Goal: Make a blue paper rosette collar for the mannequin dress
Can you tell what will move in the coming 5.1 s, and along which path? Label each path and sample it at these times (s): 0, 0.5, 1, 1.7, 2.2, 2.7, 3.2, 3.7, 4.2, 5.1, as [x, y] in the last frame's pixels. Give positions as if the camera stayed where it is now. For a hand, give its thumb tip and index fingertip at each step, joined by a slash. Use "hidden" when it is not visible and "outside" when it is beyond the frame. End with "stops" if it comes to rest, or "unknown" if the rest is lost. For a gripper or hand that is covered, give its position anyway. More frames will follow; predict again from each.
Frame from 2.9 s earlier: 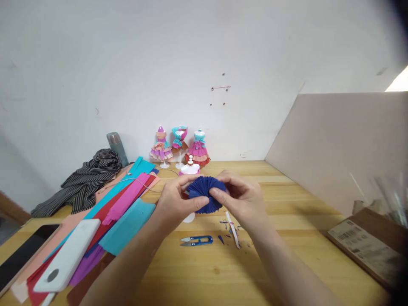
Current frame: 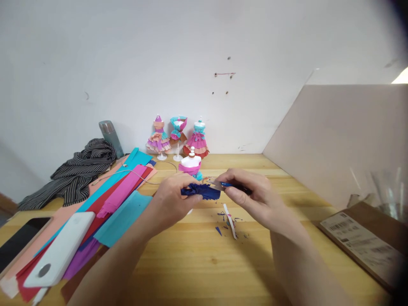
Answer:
dark blue pleated paper rosette: [201, 191] [201, 191] [200, 191] [200, 185] [193, 179] [203, 194] [203, 193] [203, 192] [201, 189] [179, 167]
blue thread snips: [228, 185] [227, 186] [226, 185] [239, 166] [228, 178] [225, 180] [223, 181] [225, 180] [230, 171] [190, 240]
left hand: [199, 196]/[204, 195] [200, 194]/[205, 196] [199, 195]/[203, 196] [207, 191]/[210, 183] [201, 185]/[200, 177] [211, 202]/[217, 186] [210, 198]/[215, 184] [211, 198]/[213, 187] [210, 195]/[211, 184] [188, 168]/[184, 162]
right hand: [224, 186]/[218, 188] [222, 189]/[217, 190] [220, 186]/[218, 188] [239, 168]/[231, 169] [230, 180]/[224, 184] [230, 179]/[218, 185] [228, 179]/[217, 186] [223, 182]/[220, 187] [233, 173]/[222, 177] [194, 251]/[188, 241]

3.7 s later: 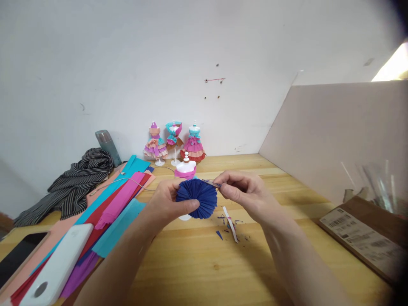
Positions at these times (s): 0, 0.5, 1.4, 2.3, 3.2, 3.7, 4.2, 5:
dark blue pleated paper rosette: [198, 197] [196, 194] [173, 173] [189, 185] [194, 183] [190, 183] [190, 182] [194, 184]
blue thread snips: [215, 184] [221, 176] [189, 247] [185, 247] stops
left hand: [205, 203]/[207, 192] [203, 200]/[206, 188] [181, 174]/[178, 168] [196, 190]/[194, 180] [188, 178]/[191, 180] [196, 184]/[196, 180] stops
right hand: [216, 186]/[214, 191] [225, 177]/[216, 181] [195, 259]/[188, 248] [199, 183]/[204, 192] [197, 187]/[202, 191] [199, 188]/[201, 186] [199, 187]/[199, 179] [193, 189]/[198, 189]

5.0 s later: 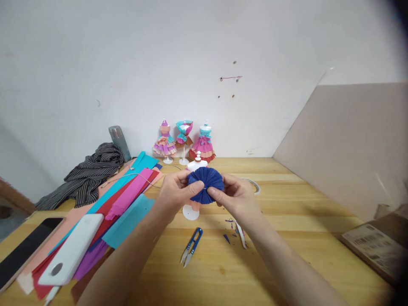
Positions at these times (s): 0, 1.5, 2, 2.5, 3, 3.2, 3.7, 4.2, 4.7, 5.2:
left hand: [207, 183]/[206, 178] [212, 190]/[208, 177] [214, 193]/[208, 192] [218, 197]/[214, 193] [212, 194]/[209, 190] [205, 182]/[204, 180] [212, 189]/[207, 180] [214, 187]/[207, 176] [213, 192]/[210, 186] [212, 189]/[211, 182]
right hand: [205, 189]/[209, 190] [219, 181]/[221, 185] [214, 186]/[217, 188] [221, 181]/[220, 180] [216, 185]/[218, 190] [212, 190]/[213, 192] [214, 187]/[215, 190] [216, 185]/[217, 186] [220, 190]/[215, 176] [213, 188]/[213, 190]

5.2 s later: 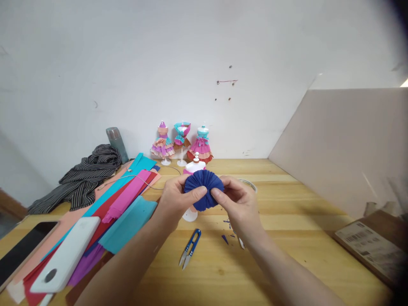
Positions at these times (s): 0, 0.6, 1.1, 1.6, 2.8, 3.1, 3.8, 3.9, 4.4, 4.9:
dark blue pleated paper rosette: [204, 189] [189, 178] [209, 190] [205, 220] [212, 240] [213, 244] stops
blue thread snips: [190, 247] [188, 252] [195, 251] [235, 216] [232, 238] [242, 243] [232, 238] [231, 240] [231, 244] [232, 248]
left hand: [210, 189]/[209, 182] [196, 180]/[196, 172] [217, 192]/[218, 185] [216, 217]/[211, 215] [222, 243]/[218, 234] [225, 246]/[219, 236] [226, 246]/[219, 239] [227, 246]/[220, 239] [224, 244]/[218, 238] [225, 250]/[222, 243]
right hand: [211, 188]/[211, 190] [199, 250]/[197, 253] [206, 258]/[201, 254] [233, 213]/[232, 218] [232, 239]/[231, 248] [239, 231]/[234, 241] [235, 245]/[229, 241] [233, 248]/[229, 244] [227, 249]/[227, 245] [227, 250]/[228, 248]

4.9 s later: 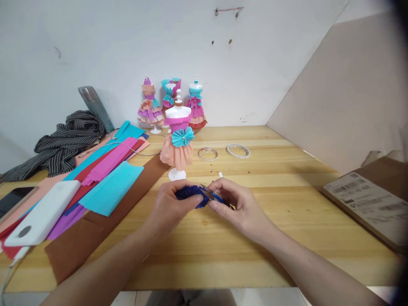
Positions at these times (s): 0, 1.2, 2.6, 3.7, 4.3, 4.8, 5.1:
dark blue pleated paper rosette: [193, 195] [195, 198] [197, 202] [196, 202] [197, 205] stops
left hand: [205, 199]/[203, 194] [206, 200]/[205, 195] [209, 205]/[209, 196] [207, 198]/[205, 196] [210, 202]/[207, 199] [210, 203]/[209, 202] [210, 203]/[209, 203]
right hand: [208, 200]/[210, 199] [211, 199]/[209, 200] [211, 200]/[211, 207] [210, 199]/[210, 205] [209, 203]/[210, 208] [209, 204]/[211, 210] [210, 203]/[211, 211]

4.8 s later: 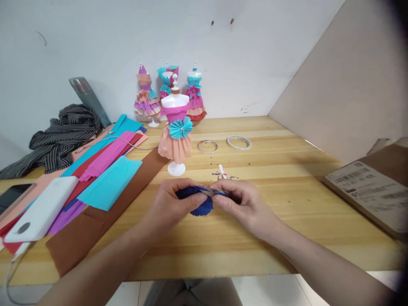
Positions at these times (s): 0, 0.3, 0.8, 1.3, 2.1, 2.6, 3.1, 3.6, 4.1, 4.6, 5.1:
dark blue pleated paper rosette: [196, 200] [196, 200] [196, 200] [195, 197] [196, 201] [197, 203] [195, 199] [194, 197] [195, 196] [198, 201] [201, 193]
blue thread snips: [215, 192] [214, 192] [218, 178] [214, 191] [213, 194] [214, 194] [216, 189] [215, 190] [211, 181] [221, 183] [229, 177]
left hand: [209, 196]/[208, 195] [210, 196]/[209, 195] [209, 193]/[207, 189] [207, 197]/[206, 196] [209, 203]/[207, 205] [209, 204]/[208, 202] [209, 195]/[205, 192] [210, 194]/[205, 192] [207, 192]/[204, 190] [211, 202]/[202, 172] [211, 193]/[210, 191]
right hand: [209, 196]/[210, 203] [210, 196]/[211, 204] [220, 181]/[215, 191] [208, 195]/[209, 201] [208, 198]/[211, 207] [208, 197]/[213, 209] [210, 191]/[219, 204] [209, 191]/[223, 206] [213, 184]/[219, 199] [206, 192]/[212, 190] [210, 186]/[218, 184]

